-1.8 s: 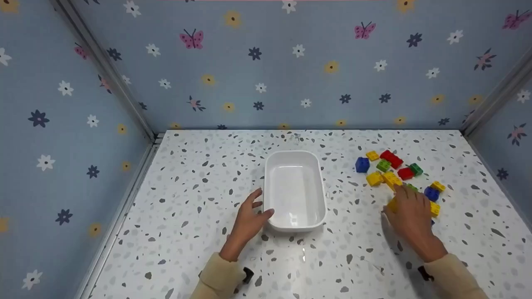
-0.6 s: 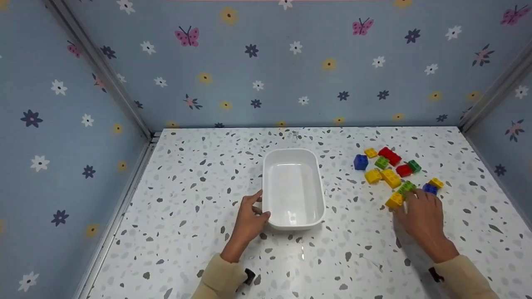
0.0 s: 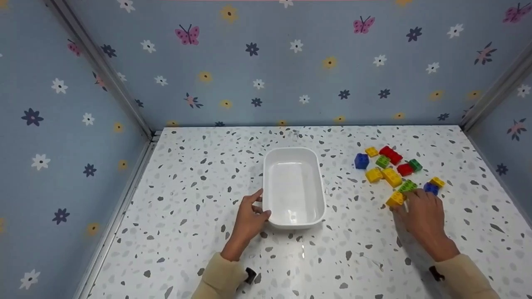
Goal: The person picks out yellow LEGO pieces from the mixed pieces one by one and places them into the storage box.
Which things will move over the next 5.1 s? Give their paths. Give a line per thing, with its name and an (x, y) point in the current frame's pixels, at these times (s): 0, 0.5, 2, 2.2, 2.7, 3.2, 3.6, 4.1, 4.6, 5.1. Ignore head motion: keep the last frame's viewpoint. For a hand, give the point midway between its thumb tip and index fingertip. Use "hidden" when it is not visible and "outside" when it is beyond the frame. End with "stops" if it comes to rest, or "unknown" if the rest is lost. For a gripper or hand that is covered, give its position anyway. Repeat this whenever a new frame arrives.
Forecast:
yellow square LEGO brick: (396, 199) (395, 199) (373, 193) (370, 193) (360, 191) (349, 190) (338, 189) (327, 189) (315, 192) (304, 194)
right hand: (392, 197) (392, 196) (368, 190) (364, 189) (354, 187) (343, 186) (334, 186) (322, 186) (310, 189) (300, 191)

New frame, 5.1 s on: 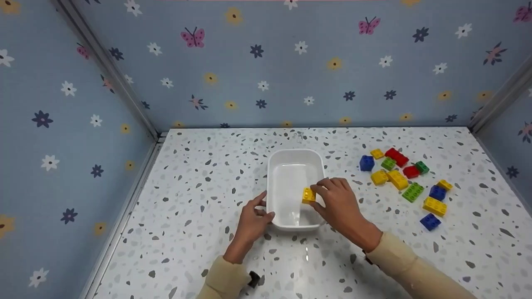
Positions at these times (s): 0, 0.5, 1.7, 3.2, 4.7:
yellow square LEGO brick: (308, 196) (302, 194) (290, 197) (283, 188) (283, 194)
right hand: (304, 193) (298, 191) (286, 193) (280, 183) (282, 185)

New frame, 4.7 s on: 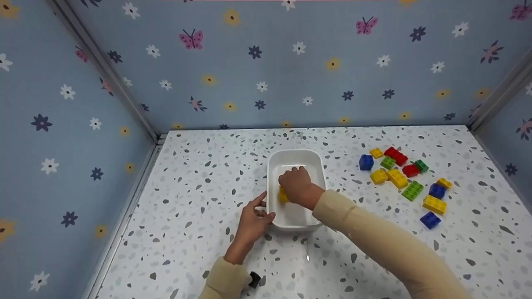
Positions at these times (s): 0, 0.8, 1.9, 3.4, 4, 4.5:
right hand: (282, 186) (290, 175) (349, 169) (374, 174) stops

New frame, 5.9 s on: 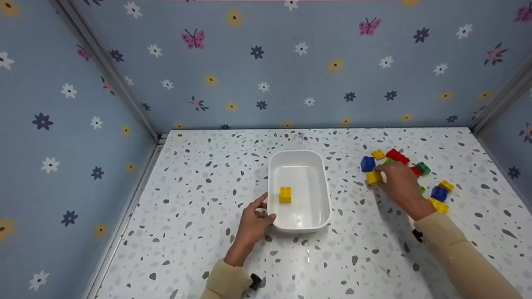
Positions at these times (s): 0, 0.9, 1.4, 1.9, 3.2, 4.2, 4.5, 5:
yellow curved LEGO brick: (374, 178) (361, 174) (354, 173) (348, 173) (328, 177) (313, 177) (308, 178) (303, 178)
right hand: (370, 172) (356, 170) (349, 169) (342, 169) (322, 173) (307, 174) (303, 174) (298, 174)

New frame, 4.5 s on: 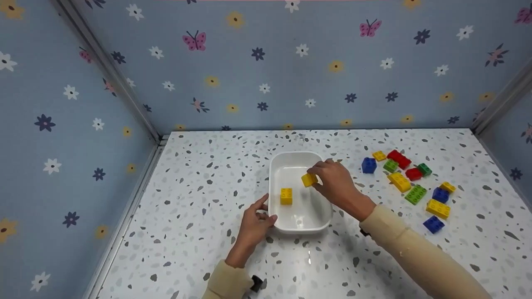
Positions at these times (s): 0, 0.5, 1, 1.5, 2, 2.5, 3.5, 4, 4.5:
yellow curved LEGO brick: (309, 179) (304, 179) (302, 178) (298, 177) (294, 177) (291, 177) (290, 179) stops
right hand: (304, 176) (299, 175) (296, 173) (292, 172) (288, 171) (285, 169) (287, 169) stops

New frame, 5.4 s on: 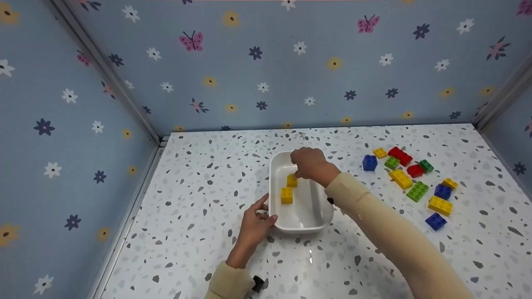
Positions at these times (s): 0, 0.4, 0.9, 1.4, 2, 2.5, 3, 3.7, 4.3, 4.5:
right hand: (288, 166) (296, 162) (315, 159) (334, 159) (361, 157) (371, 155) (374, 152) stops

